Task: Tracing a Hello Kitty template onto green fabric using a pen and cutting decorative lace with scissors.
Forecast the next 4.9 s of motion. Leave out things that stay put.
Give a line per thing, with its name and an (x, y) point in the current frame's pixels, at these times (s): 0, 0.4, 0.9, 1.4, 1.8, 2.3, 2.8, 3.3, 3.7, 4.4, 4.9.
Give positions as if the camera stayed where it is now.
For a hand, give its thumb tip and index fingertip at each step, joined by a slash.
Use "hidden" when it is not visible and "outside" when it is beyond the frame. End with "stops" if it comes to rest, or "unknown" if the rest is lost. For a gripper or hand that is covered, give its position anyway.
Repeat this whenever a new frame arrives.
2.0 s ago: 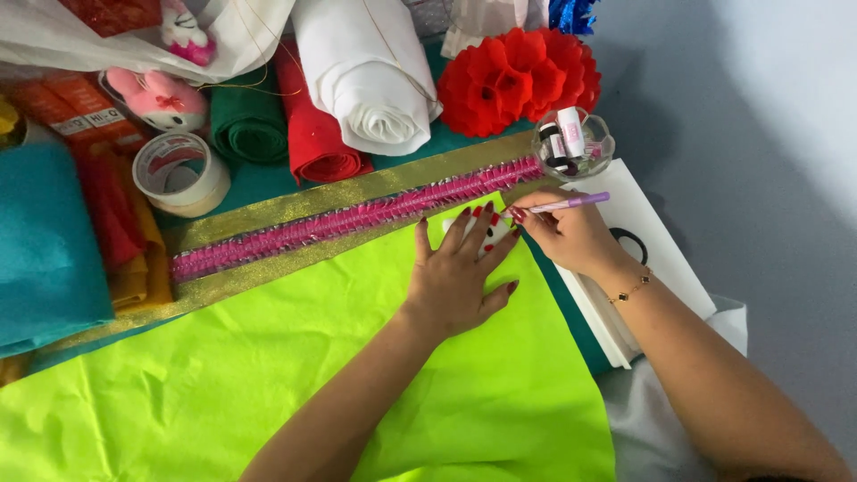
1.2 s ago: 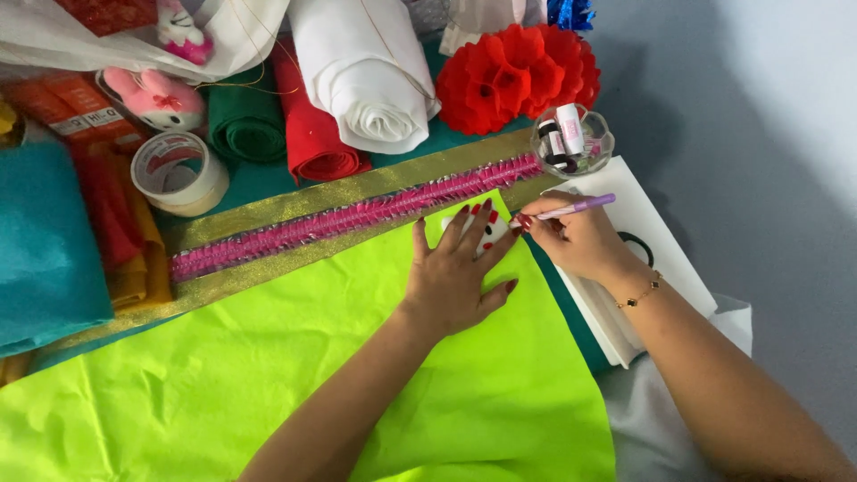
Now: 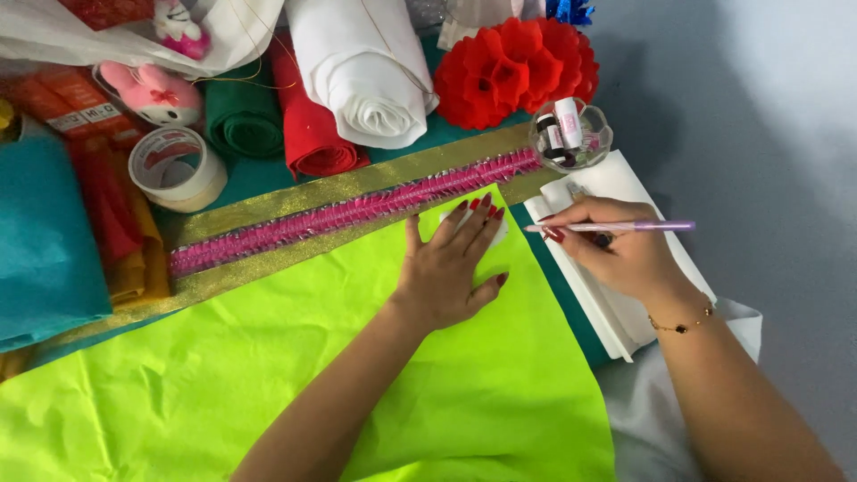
purple and white pen: (609, 226) (594, 210) (572, 212) (569, 214) (567, 212) (565, 227) (554, 247) (556, 250) (552, 259) (639, 216) (671, 219)
left hand: (498, 279)/(495, 220) (499, 277)/(495, 219) (496, 278)/(495, 218) (498, 278)/(497, 219) (496, 278)/(496, 219) (501, 279)/(497, 220) (515, 302)/(500, 221) (514, 298)/(505, 225) (512, 300)/(505, 225) (509, 308)/(502, 225) (454, 241)/(500, 216)
right hand: (556, 230)/(549, 224) (551, 225)/(544, 214) (535, 221)/(531, 211) (535, 220)/(527, 208) (535, 219)/(525, 209) (530, 229)/(522, 217) (526, 247)/(517, 234) (525, 246)/(517, 234) (525, 258)/(514, 244) (581, 217)/(579, 210) (609, 223)/(604, 212)

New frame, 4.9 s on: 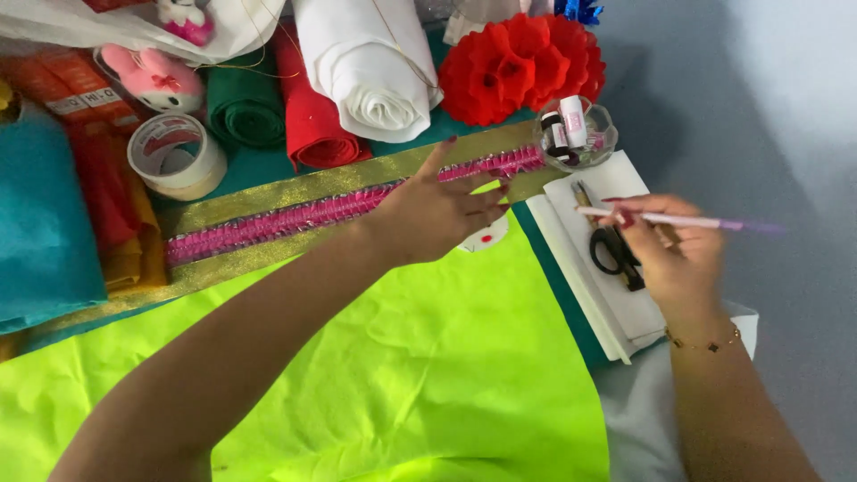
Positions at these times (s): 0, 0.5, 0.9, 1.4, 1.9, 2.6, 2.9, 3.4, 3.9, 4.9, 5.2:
purple and white pen: (679, 220) (543, 330) (534, 306) (526, 299) (530, 296) (555, 278) (564, 273) (570, 264) (615, 234) (565, 258) (593, 242)
left hand: (457, 236)/(504, 213) (453, 243)/(504, 233) (448, 242)/(505, 236) (451, 247)/(503, 235) (451, 248)/(506, 234) (447, 245)/(506, 235) (446, 245)/(507, 235) (445, 243)/(506, 235) (454, 239)/(507, 231) (456, 237)/(500, 232) (458, 254)/(506, 221)
right hand: (616, 222)/(610, 211) (521, 322)/(507, 318) (520, 302)/(512, 299) (512, 296)/(502, 290) (514, 295)/(505, 288) (537, 278)/(527, 274) (543, 268)/(533, 265) (546, 262)/(540, 260) (581, 234)/(575, 223) (540, 257)/(529, 250) (563, 242)/(551, 233)

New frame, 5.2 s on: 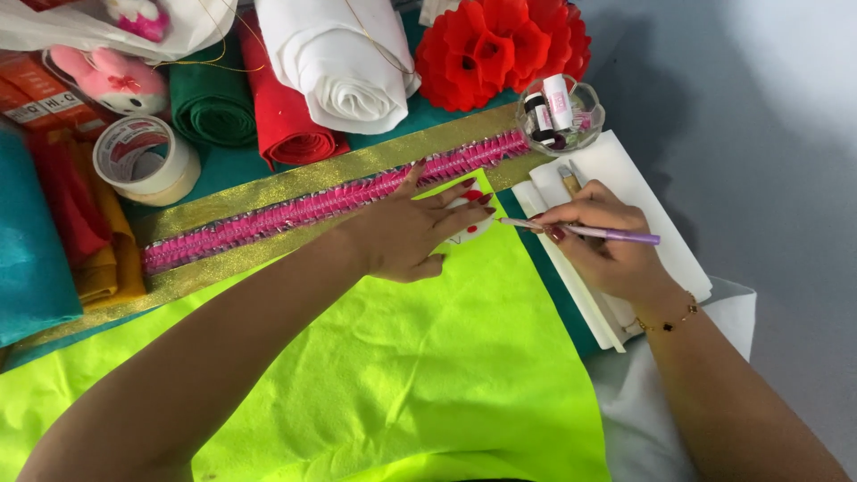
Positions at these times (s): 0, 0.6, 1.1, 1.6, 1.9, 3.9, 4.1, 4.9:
purple and white pen: (578, 230) (613, 210) (635, 181) (509, 235) (501, 234) hidden (756, 260) (548, 130)
left hand: (441, 249)/(489, 212) (450, 239)/(488, 210) (459, 288)/(489, 217) (455, 316)/(486, 219) (457, 315)/(485, 224) (459, 306)/(486, 212) (472, 301)/(489, 210) (527, 277)/(487, 213)
right hand: (547, 231)/(534, 223) (576, 207)/(548, 192) (589, 191)/(578, 196) (487, 244)/(474, 240) (479, 243)/(464, 237) unknown

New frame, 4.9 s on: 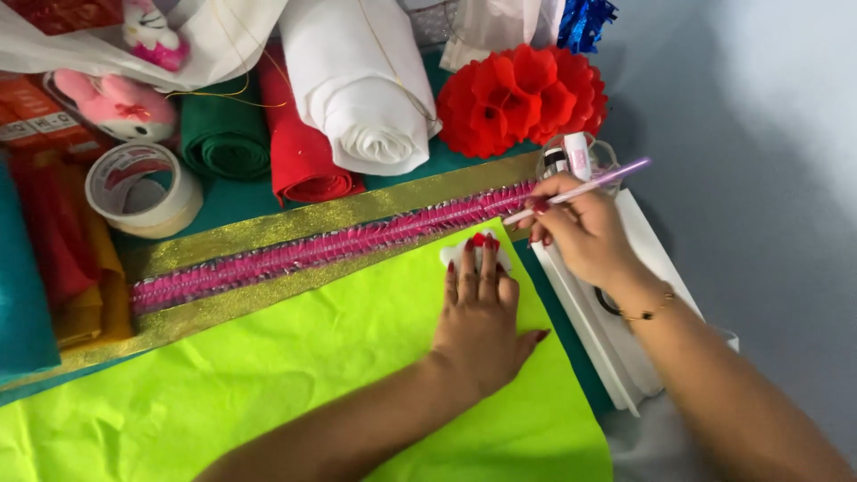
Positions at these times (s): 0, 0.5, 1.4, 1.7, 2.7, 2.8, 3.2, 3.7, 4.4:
purple and white pen: (577, 191) (519, 177) (456, 186) (452, 188) (486, 178) (469, 184) (431, 193) (489, 165) (483, 183)
left hand: (546, 334)/(505, 264) (573, 357)/(531, 265) (570, 357)/(532, 263) (570, 358)/(532, 264) (571, 358)/(534, 265) (571, 357)/(534, 265) (570, 356)/(534, 264) (569, 355)/(533, 265) (568, 356)/(538, 275)
right hand: (532, 209)/(527, 209) (500, 202)/(492, 198) (447, 213)/(445, 215) (448, 213)/(446, 217) (477, 205)/(472, 204) (466, 208)/(468, 211) (439, 217)/(448, 218) (457, 191)/(450, 190) (461, 219)/(459, 219)

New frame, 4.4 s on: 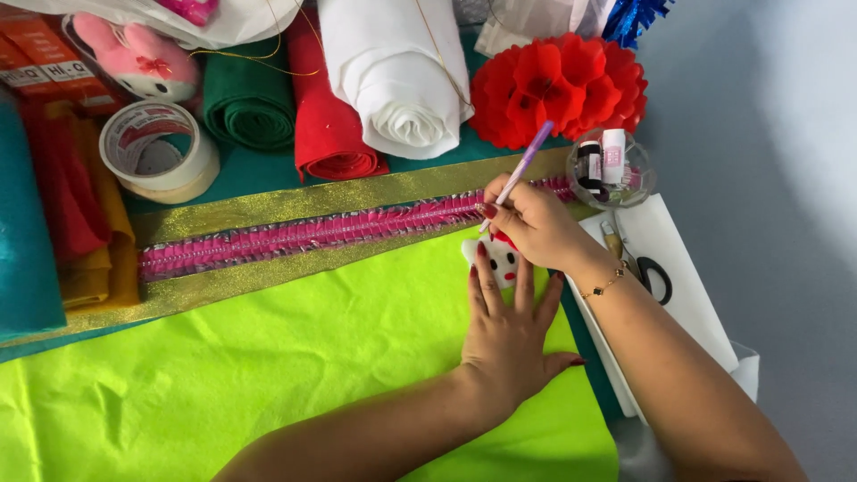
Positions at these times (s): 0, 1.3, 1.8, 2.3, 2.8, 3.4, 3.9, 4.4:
purple and white pen: (517, 175) (520, 181) (537, 181) (572, 161) (525, 184) (538, 177) (557, 167) (538, 180)
left hand: (586, 360)/(561, 274) (588, 360)/(566, 275) (589, 360)/(568, 274) (588, 369)/(554, 262) (586, 369)/(550, 259) (588, 368)/(534, 259) (584, 348)/(515, 231) (585, 341)/(514, 235)
right hand: (490, 210)/(487, 210) (499, 213)/(496, 212) (516, 210)/(512, 208) (529, 194)/(529, 190) (500, 215)/(497, 212) (513, 210)/(508, 205) (522, 203)/(516, 193) (509, 212)/(508, 208)

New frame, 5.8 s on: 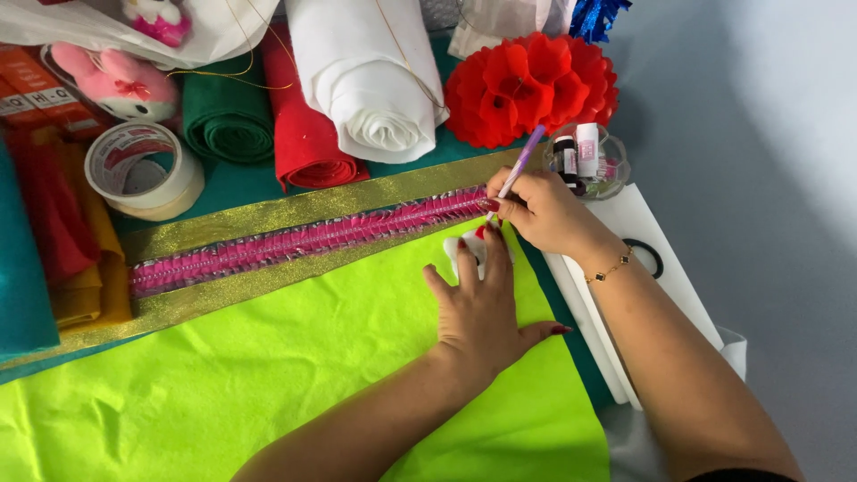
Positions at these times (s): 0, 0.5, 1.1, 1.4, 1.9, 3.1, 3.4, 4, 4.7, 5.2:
purple and white pen: (516, 173) (519, 169) (511, 176) (523, 168) (522, 169) (520, 172) (517, 172) (569, 199) (569, 198) (577, 203)
right hand: (495, 203)/(490, 199) (495, 201)/(490, 197) (494, 205)/(489, 200) (497, 201)/(493, 196) (504, 197)/(497, 191) (508, 196)/(501, 189) (507, 199)/(501, 192) (528, 206)/(524, 203) stops

